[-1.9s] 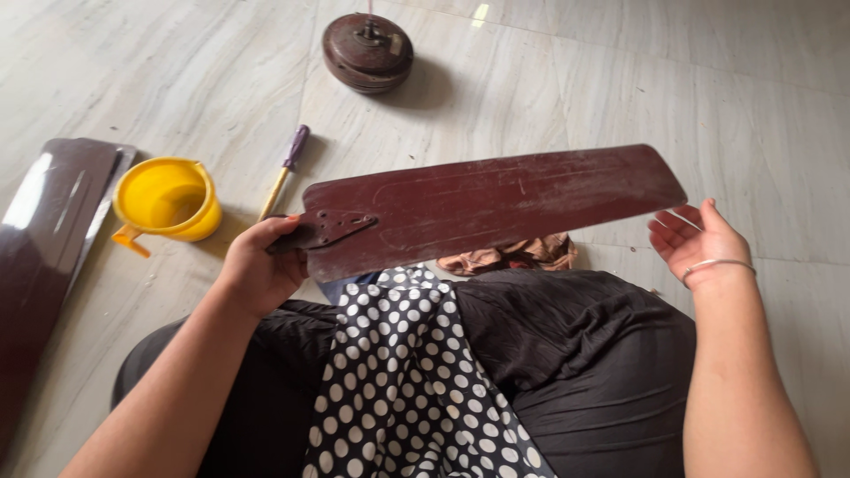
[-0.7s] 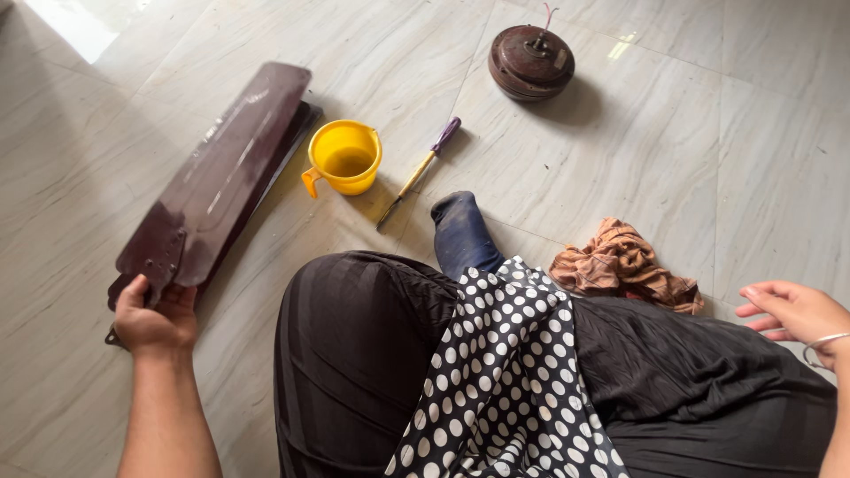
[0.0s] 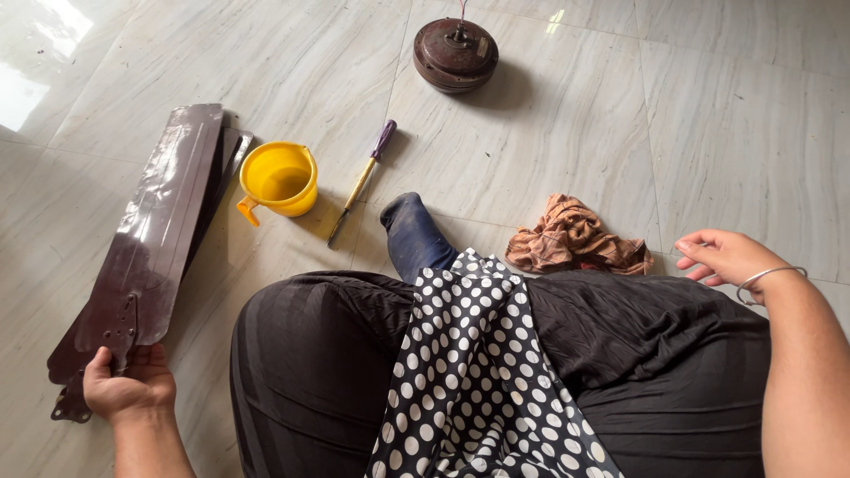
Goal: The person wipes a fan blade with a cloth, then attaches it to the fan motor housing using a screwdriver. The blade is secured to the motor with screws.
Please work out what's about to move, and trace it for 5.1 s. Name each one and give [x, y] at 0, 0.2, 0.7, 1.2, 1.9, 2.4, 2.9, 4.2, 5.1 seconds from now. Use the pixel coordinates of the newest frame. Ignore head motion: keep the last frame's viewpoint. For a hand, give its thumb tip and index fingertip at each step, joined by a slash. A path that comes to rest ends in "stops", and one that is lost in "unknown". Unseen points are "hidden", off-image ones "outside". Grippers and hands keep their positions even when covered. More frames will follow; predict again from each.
maroon fan blade: [159, 232] [161, 232] [169, 224] [177, 223] stops
crumpled peach-brown cloth: [574, 242] [574, 242] [574, 242] [574, 242] [574, 242] [574, 242] [574, 242] [572, 245] [624, 262]
left hand: [102, 351]/[112, 332] [105, 348]/[115, 332] [141, 336]/[147, 360] [124, 332]/[108, 382] [415, 150]/[419, 178] [506, 199]/[526, 190] [509, 203]/[514, 188] [508, 268]/[491, 255] [506, 263]/[486, 262]
right hand: [684, 244]/[679, 252] [685, 245]/[681, 252] [687, 245]/[681, 252] [683, 246]/[677, 253] [642, 227]/[633, 228] [512, 231]/[499, 244] [501, 232]/[497, 227] [561, 244]/[562, 202] [622, 281]/[625, 267]

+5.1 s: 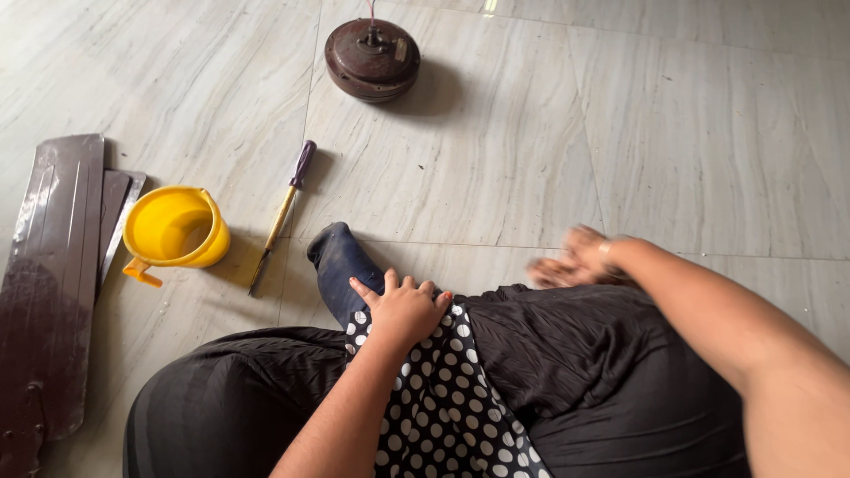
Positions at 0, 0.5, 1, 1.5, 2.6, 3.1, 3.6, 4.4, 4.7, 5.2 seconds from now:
crumpled peach-brown cloth: [574, 263] [618, 281] [677, 304] [677, 304] [665, 301] [710, 246] [473, 218] [394, 243] [526, 151] [336, 166]
left hand: [447, 294]/[429, 290] [441, 287]/[417, 286] [440, 278]/[427, 280] [447, 274]/[439, 278] [426, 278]/[417, 288] [440, 288]/[431, 295] [443, 286]/[433, 292] [452, 277]/[445, 284] [450, 273]/[444, 284] [458, 280]/[452, 287]
right hand: [573, 283]/[576, 266] [510, 253]/[515, 250] [441, 171]/[467, 148] [379, 115]/[384, 119] [671, 332]/[685, 341] [739, 236]/[738, 233] [512, 193]/[512, 198] [408, 243]/[385, 238] [528, 130]/[520, 163] [332, 186]/[330, 154]

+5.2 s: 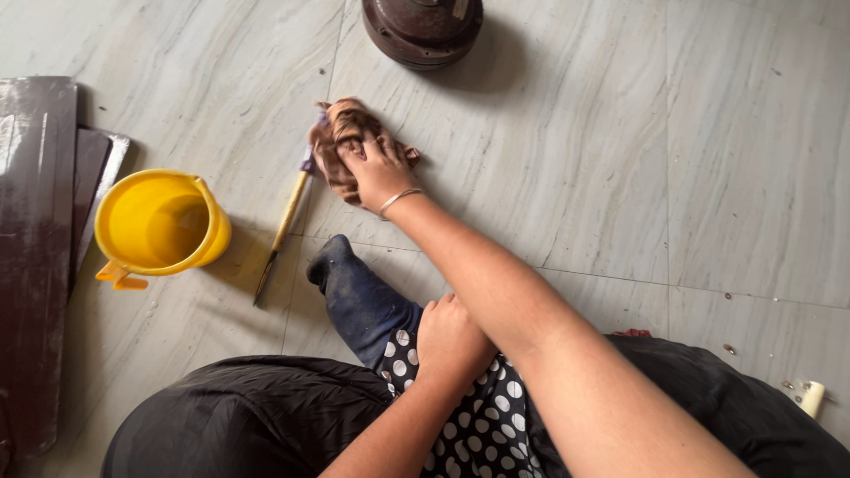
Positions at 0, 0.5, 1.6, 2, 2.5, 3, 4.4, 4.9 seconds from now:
crumpled peach-brown cloth: [355, 149] [547, 241] [655, 336] hidden hidden hidden hidden hidden
round brown fan motor housing: [422, 23] [422, 23] [422, 23] [422, 23] [422, 23] [426, 16] [482, 227] [477, 232]
left hand: [491, 315]/[482, 319] [487, 311]/[477, 318] [482, 315]/[470, 323] [484, 318]/[471, 324] [490, 311]/[480, 308] [499, 315]/[487, 317] [480, 310]/[458, 259] [486, 318]/[445, 264]
right hand: [348, 171]/[347, 128] [488, 197]/[486, 196] [716, 380]/[705, 387] [676, 338]/[676, 346] [488, 289]/[466, 249] [453, 5]/outside [499, 226]/[498, 215] [578, 254]/[576, 247]

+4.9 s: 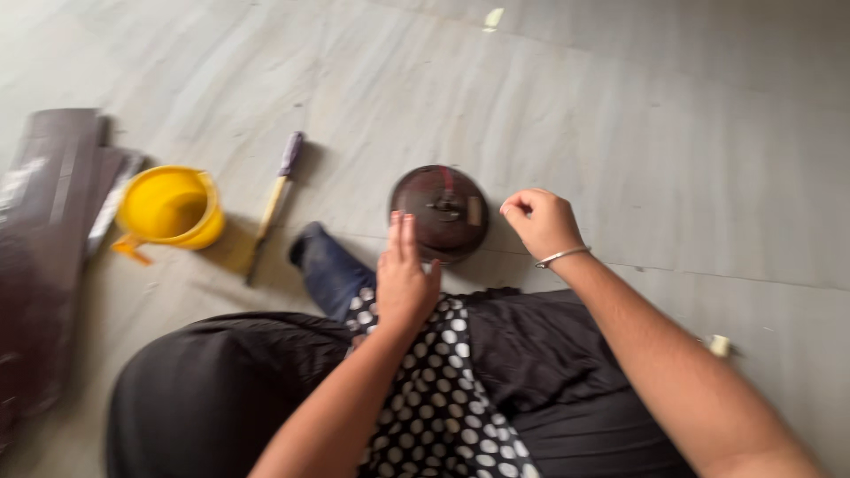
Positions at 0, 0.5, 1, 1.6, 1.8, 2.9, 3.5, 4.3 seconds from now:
maroon fan blade: [42, 259] [42, 259] [42, 259] [42, 259] [56, 251] [464, 221] [489, 260] [493, 232]
round brown fan motor housing: [438, 212] [450, 197] stops
left hand: [441, 264]/[404, 217] [453, 241]/[519, 242] [109, 300]/[16, 286] [121, 330]/outside [123, 330]/outside [392, 310]/[390, 199] [457, 342]/[450, 241] [385, 192]/[445, 161]
right hand: [509, 209]/[509, 207] [492, 246]/[481, 219] [461, 251]/[461, 252] [471, 255]/[470, 255] [467, 262]/[467, 260] [625, 185]/[608, 197] [596, 212]/[596, 209] [552, 160]/[546, 165]

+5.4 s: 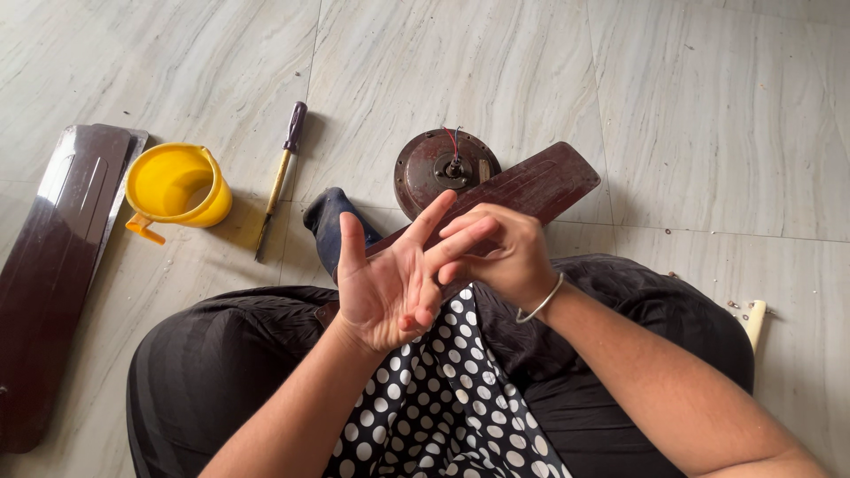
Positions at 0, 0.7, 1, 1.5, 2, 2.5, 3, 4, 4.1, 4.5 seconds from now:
maroon fan blade: [494, 206] [494, 206] [494, 206] [494, 206] [494, 206] [494, 206] [494, 206] [494, 206] [449, 258] [426, 251]
left hand: [336, 205]/[455, 189] [350, 256]/[399, 164] [381, 256]/[396, 169] [361, 205]/[417, 184] [408, 228]/[361, 151] [370, 217]/[383, 178] [403, 210]/[444, 202] [370, 208]/[385, 204] [355, 212]/[335, 198] [333, 201]/[314, 198]
right hand: [441, 271]/[449, 238] [473, 233]/[440, 236] [449, 274]/[435, 252] [432, 284]/[413, 254] [456, 202]/[412, 210] [432, 233]/[423, 167] [467, 196]/[435, 201] [475, 210]/[492, 212] [496, 202]/[505, 161] [475, 280]/[404, 227]

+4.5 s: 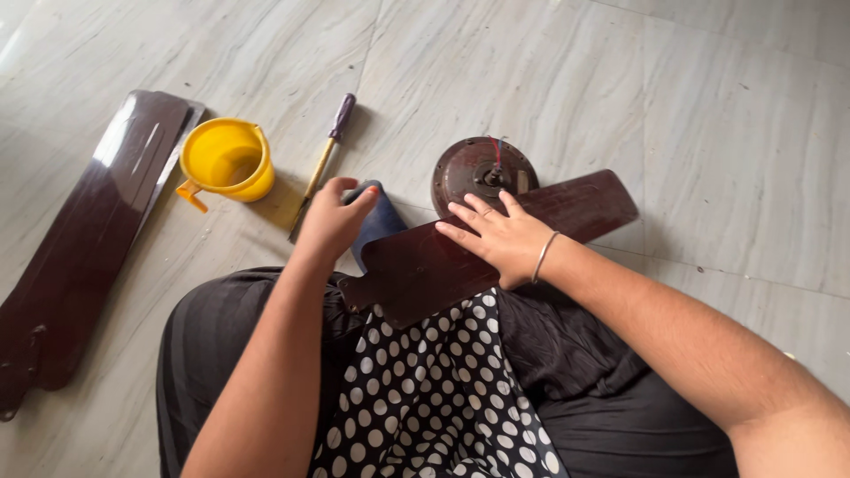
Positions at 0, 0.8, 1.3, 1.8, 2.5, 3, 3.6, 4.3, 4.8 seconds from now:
maroon fan blade: [485, 248] [487, 236] [566, 225] [693, 201] [689, 204] [699, 215] [694, 202] [679, 206] [672, 202]
left hand: [376, 189]/[355, 184] [377, 226]/[373, 234] [405, 225]/[408, 231] [510, 186]/[498, 177] [487, 184]/[480, 142] [502, 201]/[473, 158] [503, 209]/[476, 167] [502, 202]/[497, 180] [537, 198]/[531, 193]
right hand: [502, 284]/[440, 223] [643, 200]/[652, 217] [685, 160]/[687, 163] [759, 187]/[755, 192] [778, 243]/[779, 238] [787, 248]/[784, 248] [783, 236]/[778, 229] [763, 238]/[761, 233] [749, 226]/[746, 227]

